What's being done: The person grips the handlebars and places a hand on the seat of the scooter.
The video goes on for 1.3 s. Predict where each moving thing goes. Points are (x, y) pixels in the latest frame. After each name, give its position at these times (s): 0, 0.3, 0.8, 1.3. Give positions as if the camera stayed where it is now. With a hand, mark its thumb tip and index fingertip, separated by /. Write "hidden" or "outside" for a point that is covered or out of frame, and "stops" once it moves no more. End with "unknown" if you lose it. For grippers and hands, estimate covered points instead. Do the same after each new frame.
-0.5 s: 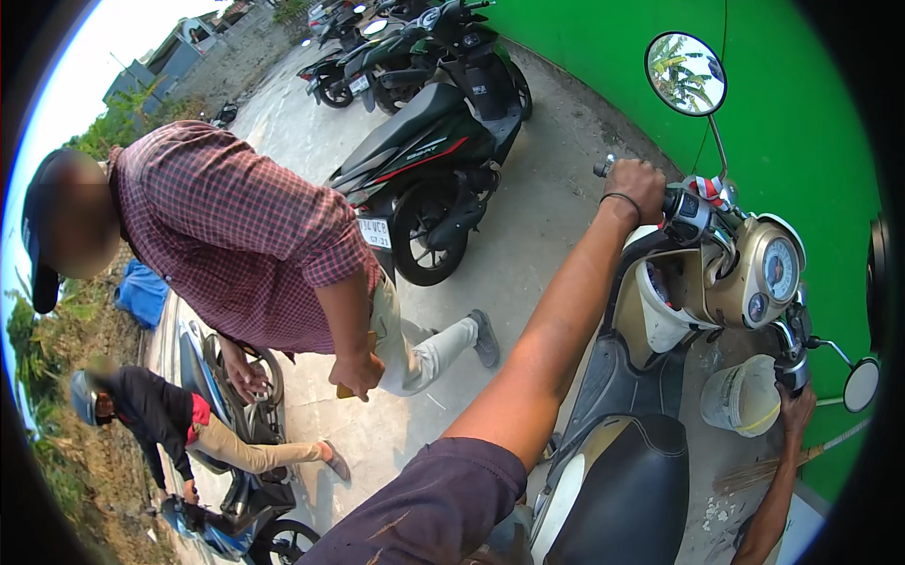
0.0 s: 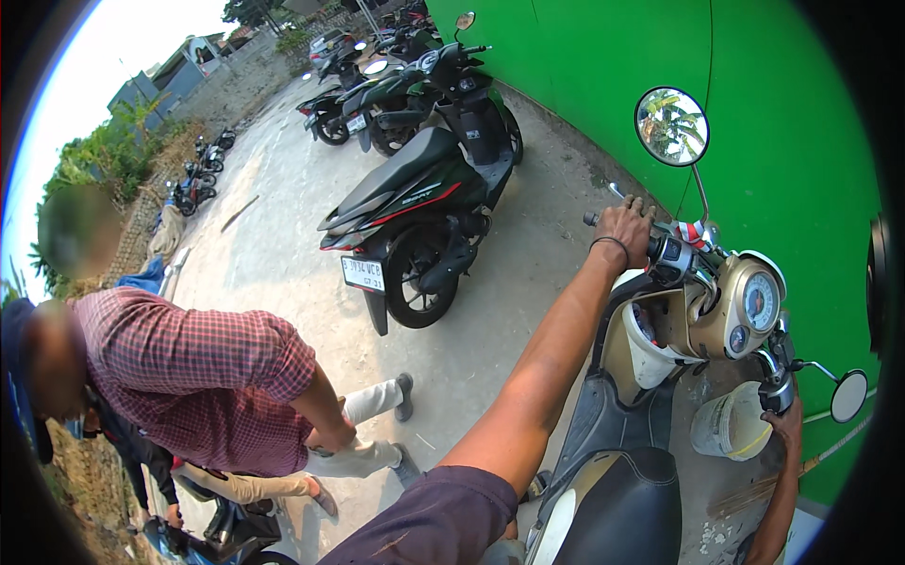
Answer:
left hand: (639, 250)/(650, 208) (641, 250)/(648, 219) (638, 243)/(642, 222) (636, 252)/(635, 236)
right hand: (760, 419)/(788, 374) (758, 421)/(780, 396) (755, 416)/(777, 400) (760, 413)/(783, 408)

